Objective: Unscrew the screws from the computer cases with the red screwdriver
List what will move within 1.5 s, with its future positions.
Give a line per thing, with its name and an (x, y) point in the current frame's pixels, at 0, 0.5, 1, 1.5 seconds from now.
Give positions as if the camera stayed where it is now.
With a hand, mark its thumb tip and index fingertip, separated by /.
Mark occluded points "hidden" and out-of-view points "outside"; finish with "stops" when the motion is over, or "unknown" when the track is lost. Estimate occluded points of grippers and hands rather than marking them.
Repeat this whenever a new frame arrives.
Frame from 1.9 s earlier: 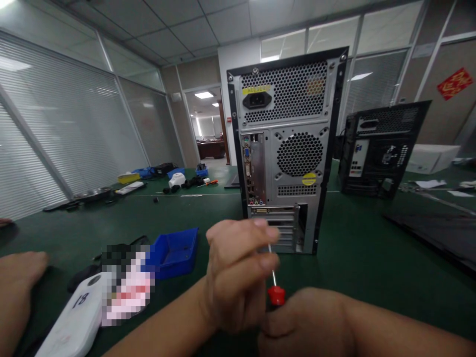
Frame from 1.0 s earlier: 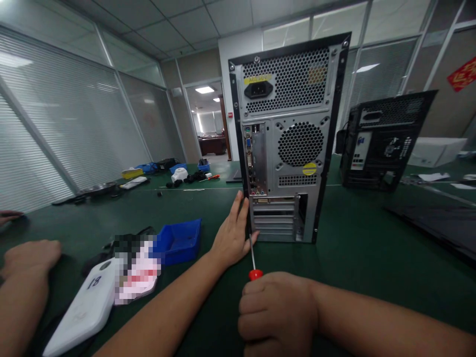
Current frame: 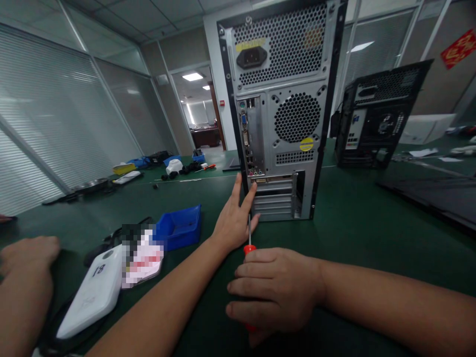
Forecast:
left hand: (256, 214)/(254, 184) (255, 215)/(268, 192) (251, 216)/(273, 200) (250, 210)/(261, 190)
right hand: (246, 340)/(229, 309) (247, 340)/(233, 322) (248, 330)/(240, 328) (246, 318)/(226, 313)

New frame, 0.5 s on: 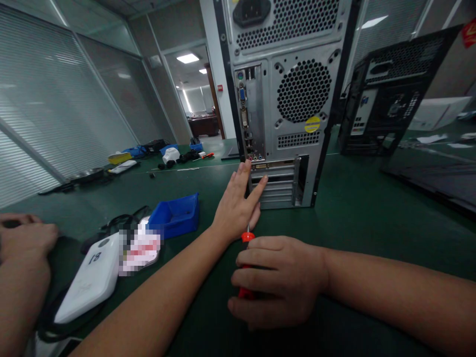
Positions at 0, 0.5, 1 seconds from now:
red-handled screwdriver: (247, 248) (251, 245) (247, 238)
left hand: (254, 202)/(268, 178) (250, 203)/(273, 187) (249, 198)/(261, 176)
right hand: (245, 327)/(231, 309) (246, 317)/(238, 315) (244, 305)/(223, 300)

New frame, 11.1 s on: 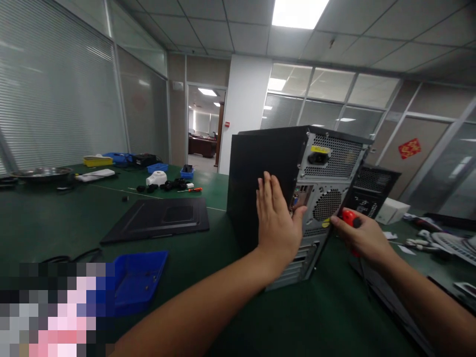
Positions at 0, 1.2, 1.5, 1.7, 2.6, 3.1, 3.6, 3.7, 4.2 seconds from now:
red-handled screwdriver: hidden (302, 214) (291, 210) (287, 206) (280, 187) (301, 192) (309, 194) (304, 193) (282, 195)
computer case with silver rear panel: (301, 203) (261, 187) (253, 184) (249, 181) (249, 175) stops
black computer case with empty power supply bay: hidden (302, 174) (302, 174) (302, 174) (285, 173) (284, 180) (290, 178) stops
left hand: (302, 208)/(274, 176) (250, 179)/(236, 160) (243, 176)/(230, 159) (239, 173)/(227, 158) stops

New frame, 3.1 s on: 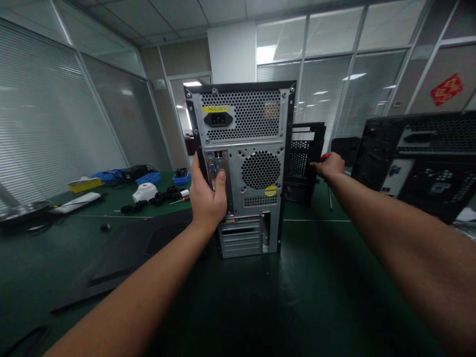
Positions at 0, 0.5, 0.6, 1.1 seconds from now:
red-handled screwdriver: (328, 177) (344, 178) (338, 179) (308, 193)
black computer case with empty power supply bay: (303, 165) (319, 162) stops
right hand: (317, 161)/(324, 161) (334, 154)/(342, 151) (324, 157)/(330, 154) (277, 172)/(284, 141)

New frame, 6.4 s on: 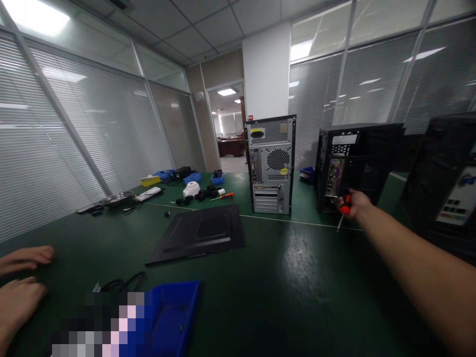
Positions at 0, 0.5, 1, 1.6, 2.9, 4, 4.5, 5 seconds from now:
red-handled screwdriver: hidden (348, 263) outside hidden hidden hidden outside outside
black computer case with empty power supply bay: hidden (369, 196) (402, 249) (402, 268) (392, 286) (392, 294) (398, 304) (398, 304)

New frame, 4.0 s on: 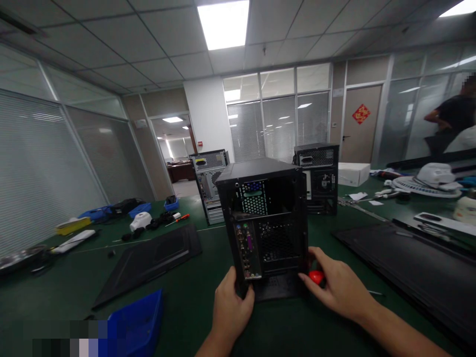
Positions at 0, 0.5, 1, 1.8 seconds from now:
red-handled screwdriver: (335, 283) (328, 282) (338, 271) (338, 271)
black computer case with empty power supply bay: (266, 233) (268, 236) (268, 236) (257, 237)
left hand: (249, 283)/(249, 270) (249, 284)/(247, 276) (248, 286)/(247, 277) (238, 286)/(238, 274)
right hand: (302, 275)/(303, 257) (312, 283)/(307, 267) (318, 278)/(314, 276) (281, 205)/(275, 181)

